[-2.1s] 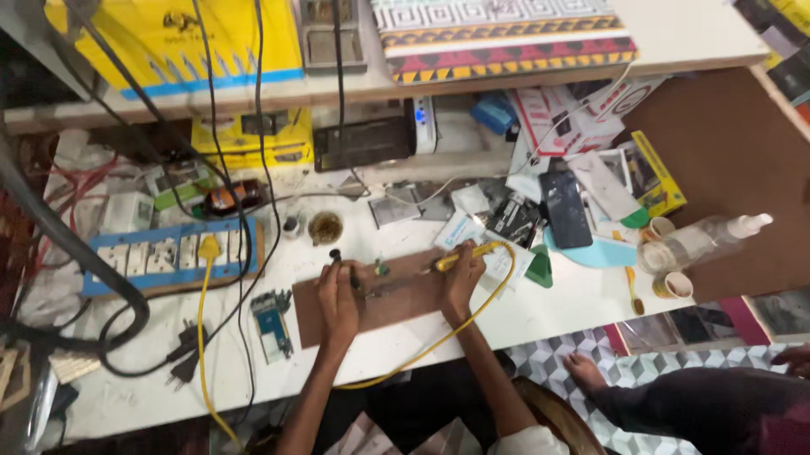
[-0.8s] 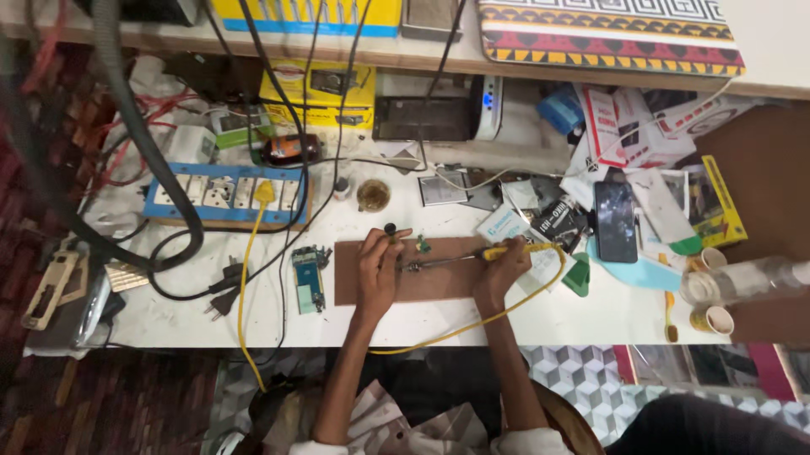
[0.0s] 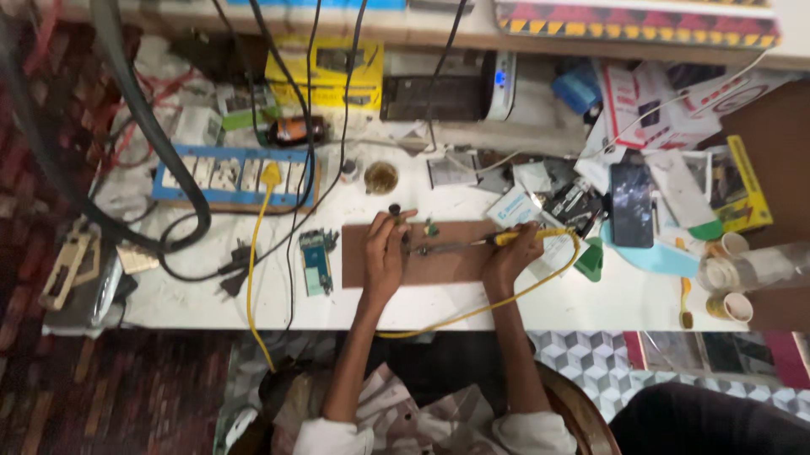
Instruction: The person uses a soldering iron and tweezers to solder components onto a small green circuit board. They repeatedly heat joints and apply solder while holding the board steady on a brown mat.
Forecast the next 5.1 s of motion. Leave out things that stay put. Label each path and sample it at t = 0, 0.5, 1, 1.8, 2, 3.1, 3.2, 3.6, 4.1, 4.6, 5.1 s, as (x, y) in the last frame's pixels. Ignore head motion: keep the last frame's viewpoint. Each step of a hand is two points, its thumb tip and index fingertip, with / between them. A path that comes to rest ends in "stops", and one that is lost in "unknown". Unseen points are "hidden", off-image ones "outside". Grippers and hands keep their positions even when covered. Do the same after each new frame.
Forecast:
yellow soldering iron: (502, 238) (504, 234) (494, 234) (490, 235) (491, 238) (487, 238) (489, 242) (469, 235) (451, 224) (442, 235) (438, 248)
right hand: (534, 225)/(519, 231) (535, 220)/(518, 230) (525, 215)/(506, 230) (520, 217)/(501, 231) (520, 217)/(501, 232) (519, 221)/(501, 233) (520, 221)/(501, 233) (490, 208)/(483, 227) (452, 203)/(459, 218) (432, 240)/(448, 236) (426, 241)/(438, 242)

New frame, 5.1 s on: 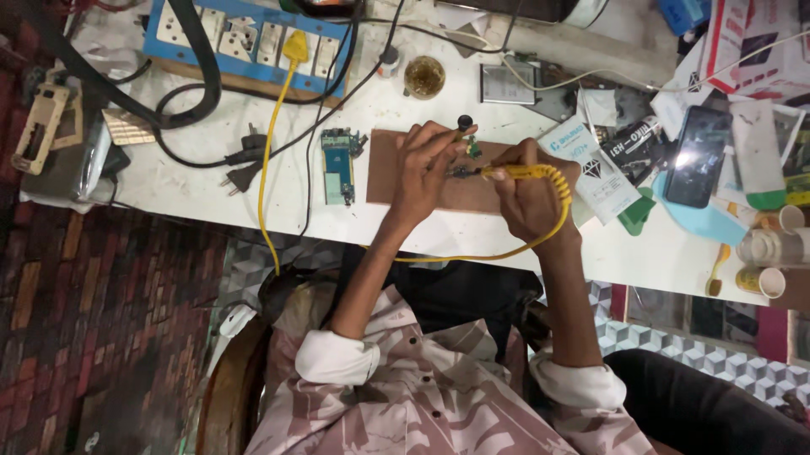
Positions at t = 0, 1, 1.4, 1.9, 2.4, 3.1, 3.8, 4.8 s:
yellow soldering iron: (504, 172) (507, 178) (555, 143) (510, 98) (489, 108) (484, 104) (501, 101) (560, 176)
right hand: (492, 161)/(503, 164) (506, 174)/(510, 168) (570, 149)/(572, 149) (519, 104)/(516, 94) (494, 112)/(498, 101) (486, 116)/(489, 99) (518, 115)/(514, 100) (604, 173)/(573, 179)

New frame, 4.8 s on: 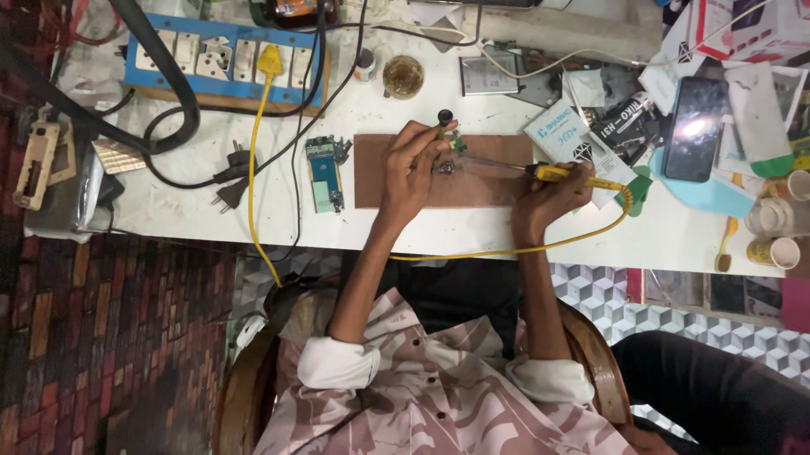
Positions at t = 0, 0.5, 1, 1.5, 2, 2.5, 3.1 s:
yellow soldering iron: (547, 173) (543, 182) (543, 182) (539, 180) (520, 156) (511, 162) (495, 161)
right hand: (590, 167)/(560, 175) (585, 172)/(558, 177) (587, 174)/(560, 179) (583, 162)/(557, 173) (523, 139)/(523, 158) (489, 166)/(506, 155) (483, 162)/(504, 147)

